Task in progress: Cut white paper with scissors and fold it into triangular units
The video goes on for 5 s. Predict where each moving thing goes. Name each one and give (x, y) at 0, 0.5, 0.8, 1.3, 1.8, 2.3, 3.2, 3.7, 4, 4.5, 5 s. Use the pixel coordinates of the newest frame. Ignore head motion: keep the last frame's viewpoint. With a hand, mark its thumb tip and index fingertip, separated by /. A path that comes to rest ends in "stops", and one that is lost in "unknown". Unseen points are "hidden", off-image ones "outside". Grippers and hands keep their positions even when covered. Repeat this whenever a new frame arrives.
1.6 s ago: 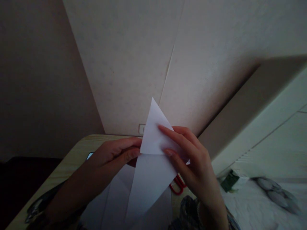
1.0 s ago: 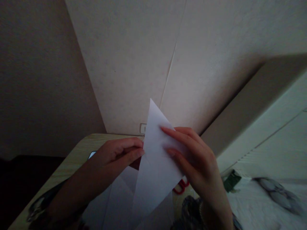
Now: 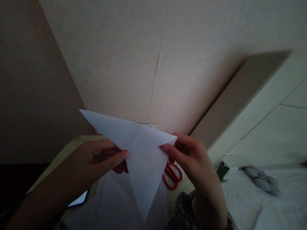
folded white paper triangle: (141, 146) (145, 149) (146, 150) (145, 147) (146, 152) (142, 172) (144, 181) (145, 182) (144, 182) (144, 181) (142, 180)
left hand: (130, 152)/(127, 166) (132, 154)/(129, 171) (134, 153)/(130, 172) (134, 150)/(129, 168) (120, 150)/(122, 149) (139, 160)/(136, 165) (140, 154)/(139, 167) (145, 161)/(141, 167) (143, 158)/(141, 167) (143, 155)/(139, 167) (144, 151)/(141, 166)
right hand: (159, 144)/(162, 154) (164, 138)/(166, 152) (166, 137)/(166, 152) (163, 136)/(164, 149) (163, 138)/(168, 150) (143, 157)/(152, 167) (143, 156)/(148, 166) (140, 159)/(147, 171) (142, 159)/(148, 170) (143, 159)/(150, 168) (144, 156)/(150, 168)

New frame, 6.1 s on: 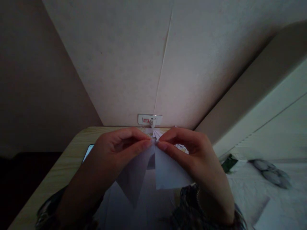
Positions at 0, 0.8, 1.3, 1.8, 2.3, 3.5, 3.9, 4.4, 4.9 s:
folded white paper triangle: (153, 163) (154, 167) (154, 172) (156, 171) (154, 167) (156, 157) (153, 156) (147, 156) (138, 132)
left hand: (153, 141)/(155, 149) (155, 144)/(153, 150) (156, 148)/(154, 156) (157, 147)/(153, 157) (156, 145)/(152, 153) (159, 142)/(160, 145) (154, 140)/(154, 144) (151, 137)/(148, 142) (123, 119)/(114, 125)
right hand: (154, 143)/(158, 152) (150, 150)/(164, 154) (157, 148)/(165, 157) (154, 149)/(165, 156) (155, 149)/(166, 155) (160, 137)/(167, 145) (156, 136)/(160, 143) (161, 139)/(166, 141) (142, 148)/(162, 144)

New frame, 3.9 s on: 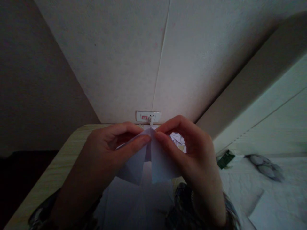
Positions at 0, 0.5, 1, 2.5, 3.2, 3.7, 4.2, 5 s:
folded white paper triangle: (151, 152) (145, 152) (135, 127) (143, 133) (145, 137) (143, 137) (142, 134) (144, 131)
left hand: (151, 136)/(152, 140) (149, 134)/(146, 138) (118, 114)/(109, 121) (149, 140)/(147, 144) (152, 144)/(147, 148) (152, 144)/(145, 150) (152, 146)/(149, 147) (154, 142)/(148, 147)
right hand: (154, 132)/(158, 139) (159, 135)/(164, 137) (139, 145)/(160, 140) (157, 135)/(170, 149) (158, 137)/(165, 149) (158, 138)/(164, 151) (159, 137)/(171, 152) (160, 140)/(173, 152)

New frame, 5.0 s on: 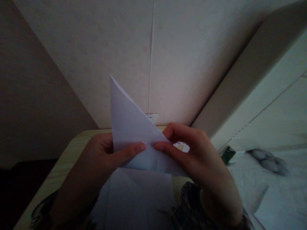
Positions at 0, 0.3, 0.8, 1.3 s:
folded white paper triangle: (136, 134) (135, 135) (140, 141) (162, 126)
left hand: (146, 145)/(142, 149) (146, 148)/(139, 152) (149, 148)/(143, 151) (151, 148)/(141, 133)
right hand: (153, 142)/(165, 153) (151, 141)/(165, 153) (153, 133)/(164, 157) (176, 117)/(177, 143)

